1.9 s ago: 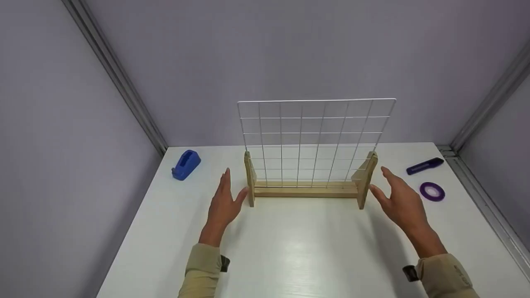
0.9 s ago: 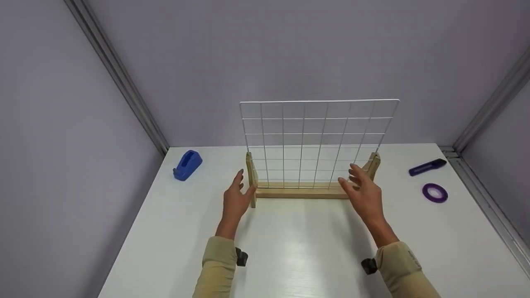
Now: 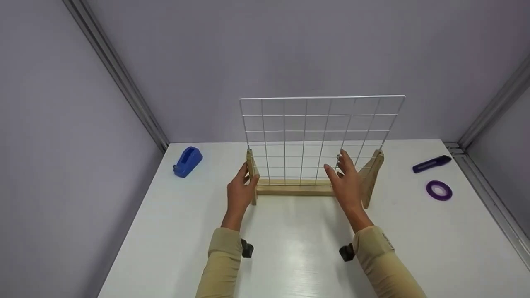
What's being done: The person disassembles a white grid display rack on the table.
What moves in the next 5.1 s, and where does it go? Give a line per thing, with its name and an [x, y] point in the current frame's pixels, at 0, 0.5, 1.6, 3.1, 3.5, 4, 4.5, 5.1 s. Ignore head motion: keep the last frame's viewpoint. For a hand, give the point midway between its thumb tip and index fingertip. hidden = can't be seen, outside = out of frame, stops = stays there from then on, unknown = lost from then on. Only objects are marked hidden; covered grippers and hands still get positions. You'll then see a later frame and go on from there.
white wire grid panel: [315, 148] [315, 148] [315, 148] [316, 144] [315, 141] [316, 136] [316, 132] [316, 127]
right hand: [333, 156] [329, 152] [328, 148] [330, 144] [331, 141] [331, 137] [332, 132] [332, 127]

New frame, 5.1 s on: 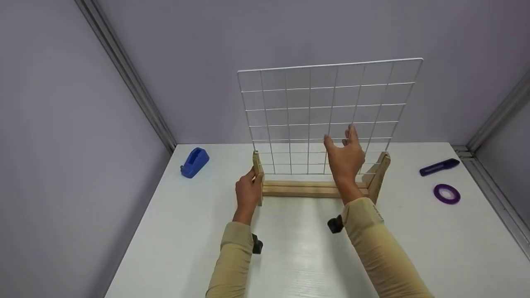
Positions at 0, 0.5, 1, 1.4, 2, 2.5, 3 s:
white wire grid panel: [321, 129] [322, 123] [323, 117] [325, 110] [327, 106] [327, 100] [328, 97]
right hand: [338, 129] [341, 123] [341, 118] [343, 112] [345, 108] [346, 103] [349, 100]

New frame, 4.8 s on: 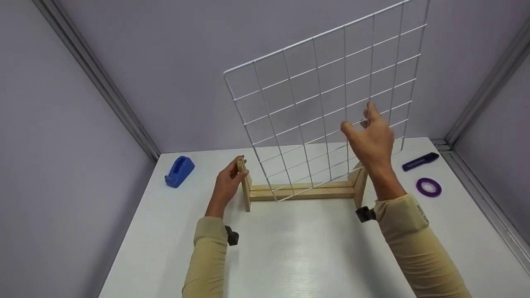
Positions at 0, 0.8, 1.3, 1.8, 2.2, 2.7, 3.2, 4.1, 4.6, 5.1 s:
white wire grid panel: [335, 118] [335, 124] [336, 136] [333, 149] [338, 157] [341, 169] [340, 180] [341, 194] [341, 202] [343, 208]
wooden rack base: [302, 191] [302, 191] [301, 191] [299, 192] [299, 192] [298, 191] [296, 191] [294, 187] stops
left hand: [246, 161] [244, 165] [242, 169] [241, 173] [240, 174] [240, 177] [239, 179] [238, 180] stops
right hand: [356, 111] [355, 117] [357, 126] [355, 135] [358, 141] [361, 151] [361, 156] [361, 168] [361, 176] [360, 181]

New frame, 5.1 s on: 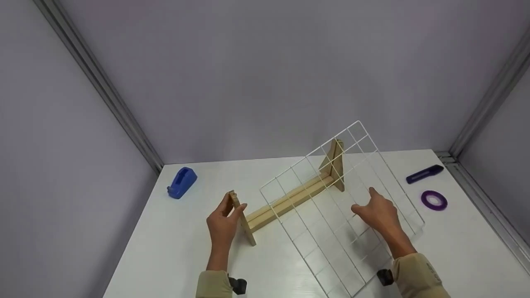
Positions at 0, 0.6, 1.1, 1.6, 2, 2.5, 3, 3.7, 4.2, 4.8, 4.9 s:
white wire grid panel: [345, 222] [348, 226] [348, 228] [347, 229] [348, 232] stops
right hand: [363, 195] [361, 198] [362, 202] [361, 207] [361, 212] [360, 215] [360, 217] [360, 221] [361, 223] [363, 229] [362, 230]

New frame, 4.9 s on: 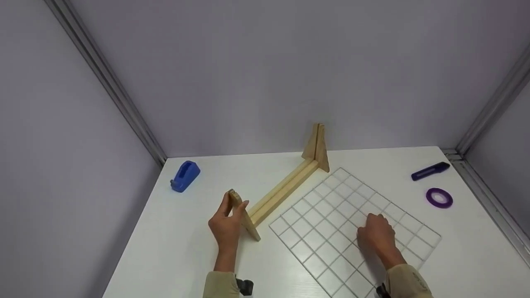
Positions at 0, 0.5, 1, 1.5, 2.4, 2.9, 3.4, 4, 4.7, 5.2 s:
white wire grid panel: [348, 231] [348, 231] [348, 231] [347, 231] [346, 228] [345, 225] [345, 223] stops
wooden rack base: [287, 190] [287, 190] [287, 190] [286, 191] [284, 192] [281, 193] [278, 193] stops
left hand: [238, 195] [238, 195] [242, 204] [242, 204] [241, 211] [240, 216] [240, 219] [239, 221] [245, 218] [247, 220]
right hand: [365, 226] [365, 222] [360, 217] [354, 225] [351, 224] [350, 221] [349, 218] [349, 217] [360, 235] [358, 236]

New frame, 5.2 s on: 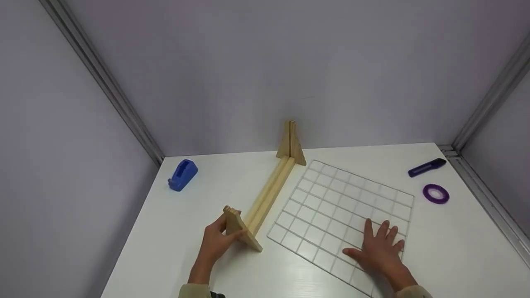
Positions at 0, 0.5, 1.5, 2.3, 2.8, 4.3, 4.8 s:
wooden rack base: [272, 191] [271, 191] [267, 195] [267, 195] [265, 194] [261, 196] [260, 197]
left hand: [244, 217] [243, 219] [245, 225] [248, 219] [250, 220] [254, 224] [256, 225]
right hand: [355, 232] [355, 230] [355, 226] [341, 227] [343, 226] [345, 220] unknown

